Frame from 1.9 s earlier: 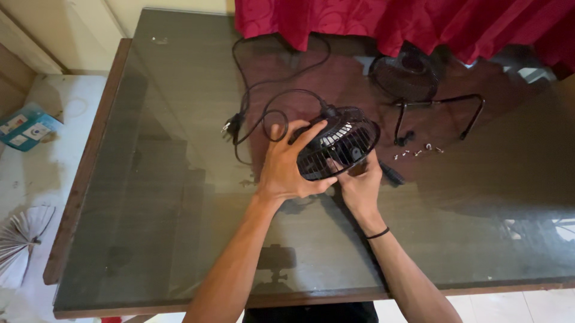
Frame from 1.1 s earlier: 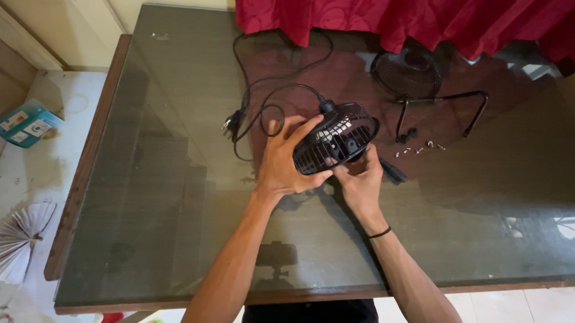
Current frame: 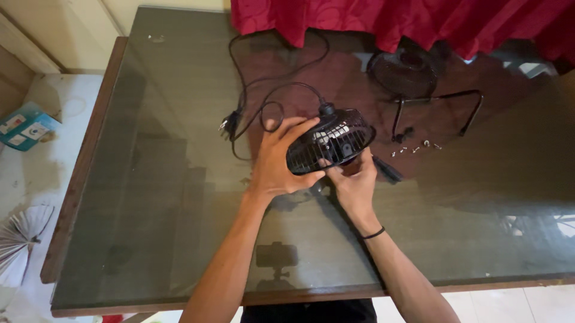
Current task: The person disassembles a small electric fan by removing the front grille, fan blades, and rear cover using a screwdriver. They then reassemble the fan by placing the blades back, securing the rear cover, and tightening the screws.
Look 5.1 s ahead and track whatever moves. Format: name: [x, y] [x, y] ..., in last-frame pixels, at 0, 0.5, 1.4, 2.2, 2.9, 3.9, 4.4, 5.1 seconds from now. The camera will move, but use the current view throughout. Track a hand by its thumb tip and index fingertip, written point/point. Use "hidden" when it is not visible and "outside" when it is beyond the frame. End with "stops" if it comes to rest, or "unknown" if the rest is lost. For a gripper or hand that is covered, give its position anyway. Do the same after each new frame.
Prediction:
small black fan body with rear grille: [330, 143] [328, 143] [328, 144] [327, 142] [323, 137] [323, 138] [319, 142] [316, 143]
black-handled screwdriver: [384, 167] [384, 167] [384, 167] [417, 163] [371, 147] [370, 141] [360, 150] [369, 154]
black three-blade fan propeller: [341, 157] [337, 158] [339, 158] [343, 152] [336, 147] hidden hidden [324, 156]
left hand: [321, 174]/[315, 120] [321, 175]/[313, 122] [321, 175]/[311, 123] [317, 169]/[310, 123] [317, 162]/[303, 122] [316, 160]/[302, 122] [310, 162]/[300, 123] [302, 162]/[296, 122]
right hand: [323, 161]/[341, 142] [324, 161]/[339, 143] [331, 165]/[352, 147] [417, 169]/[422, 160] [375, 151]/[381, 140] [360, 144]/[373, 131] [354, 155]/[363, 136] [364, 158]/[376, 149]

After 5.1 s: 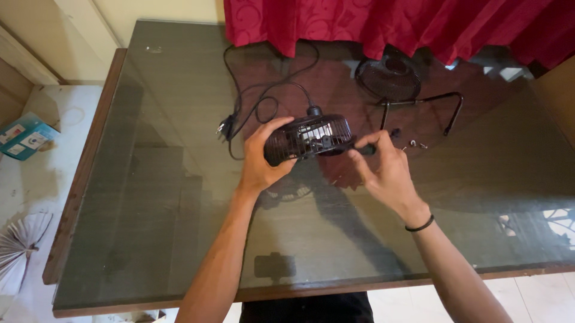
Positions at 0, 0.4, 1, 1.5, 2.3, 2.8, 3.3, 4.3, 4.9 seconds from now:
small black fan body with rear grille: [308, 139] [299, 134] [298, 132] [301, 144] [297, 148] stops
black-handled screwdriver: [358, 149] [341, 157] [341, 153] [335, 164] [337, 159] [335, 171] [333, 183] [323, 187] [323, 194]
black three-blade fan propeller: [315, 152] [302, 149] [297, 137] [296, 141] [291, 144] [288, 144] [292, 144] stops
left hand: [295, 157]/[289, 120] [282, 140]/[267, 115] [268, 141]/[254, 122] [295, 146]/[289, 127] [294, 147]/[282, 132] [295, 147]/[280, 138] [289, 151]/[285, 121] [285, 150]/[296, 137] [285, 149]/[296, 137]
right hand: [353, 153]/[364, 144] [341, 161]/[345, 151] [336, 154]/[340, 141] [335, 167]/[339, 157] [336, 164]/[343, 153] [330, 172]/[337, 161] [323, 180]/[331, 171] [313, 184]/[321, 176] [312, 190]/[321, 182]

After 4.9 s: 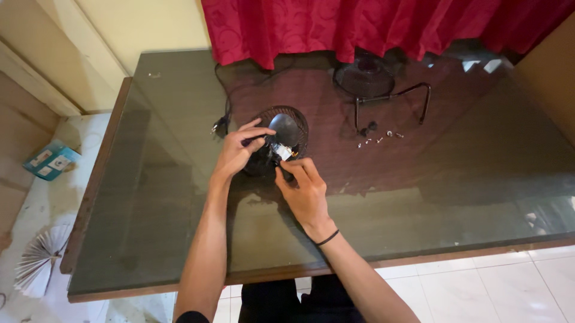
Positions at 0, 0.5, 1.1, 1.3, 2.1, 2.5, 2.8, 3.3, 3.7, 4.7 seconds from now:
black-handled screwdriver: [284, 171] [281, 162] [281, 164] [278, 160] [278, 163] [282, 165] [280, 167] [278, 167] [284, 167] [285, 163]
right hand: [277, 170]/[283, 162] [281, 169]/[286, 156] [280, 168]/[287, 166] [281, 166]/[291, 166] [278, 168]/[292, 170] [282, 174]/[292, 168] [279, 176]/[291, 179] [279, 181]/[289, 169] [285, 173]/[296, 168] [291, 180]/[296, 162]

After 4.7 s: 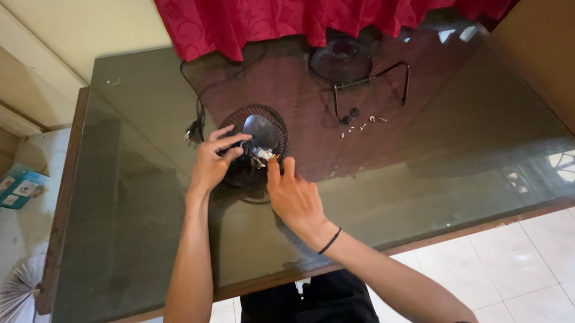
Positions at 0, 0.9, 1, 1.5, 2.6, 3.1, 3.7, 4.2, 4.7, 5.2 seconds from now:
black-handled screwdriver: [264, 165] [263, 165] [262, 165] [264, 164] [261, 165] [269, 168] [262, 163] [265, 165] [263, 163] [310, 149]
right hand: [273, 182]/[276, 163] [266, 174]/[274, 164] [262, 175]/[275, 168] [267, 174]/[276, 165] [263, 175]/[274, 168] [271, 170]/[279, 163] [268, 167]/[273, 168] [273, 175]/[278, 161] [268, 173]/[272, 157] [314, 156]/[315, 149]

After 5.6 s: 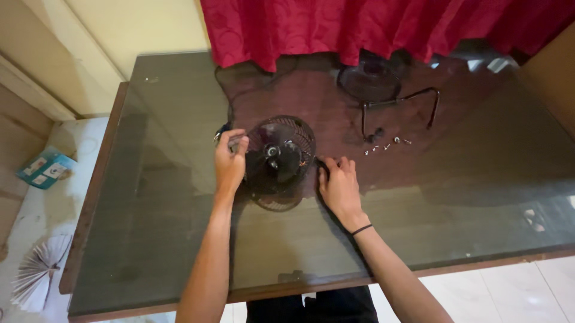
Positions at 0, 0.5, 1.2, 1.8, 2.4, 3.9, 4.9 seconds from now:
small black fan body with rear grille: [278, 155] [280, 163] [270, 147] [272, 143] [276, 147] stops
black three-blade fan propeller: [273, 152] [275, 162] [271, 145] [268, 140] [272, 144] stops
left hand: [246, 137]/[243, 130] [240, 144]/[243, 137] [227, 135]/[229, 136] [226, 140]/[238, 139] [230, 139]/[244, 146] stops
right hand: [323, 171]/[323, 158] [323, 159]/[323, 150] [304, 121]/[307, 111] [278, 171]/[287, 182] [296, 153]/[298, 131] [319, 142]/[313, 141] [308, 143]/[312, 147]

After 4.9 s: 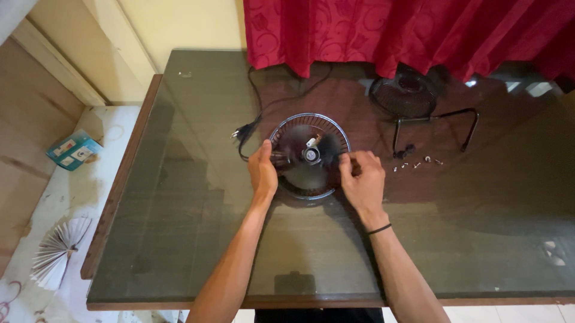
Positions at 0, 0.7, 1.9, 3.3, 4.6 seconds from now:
black three-blade fan propeller: [311, 154] [311, 156] [310, 155] [322, 157] [320, 165]
left hand: [265, 142]/[274, 154] [266, 142]/[276, 155] [265, 140]/[273, 157] [272, 147]/[285, 142] [273, 140]/[295, 141]
right hand: [345, 157]/[348, 162] [314, 177]/[316, 147] [319, 165]/[313, 138] [363, 162]/[363, 144] [363, 163]/[363, 142]

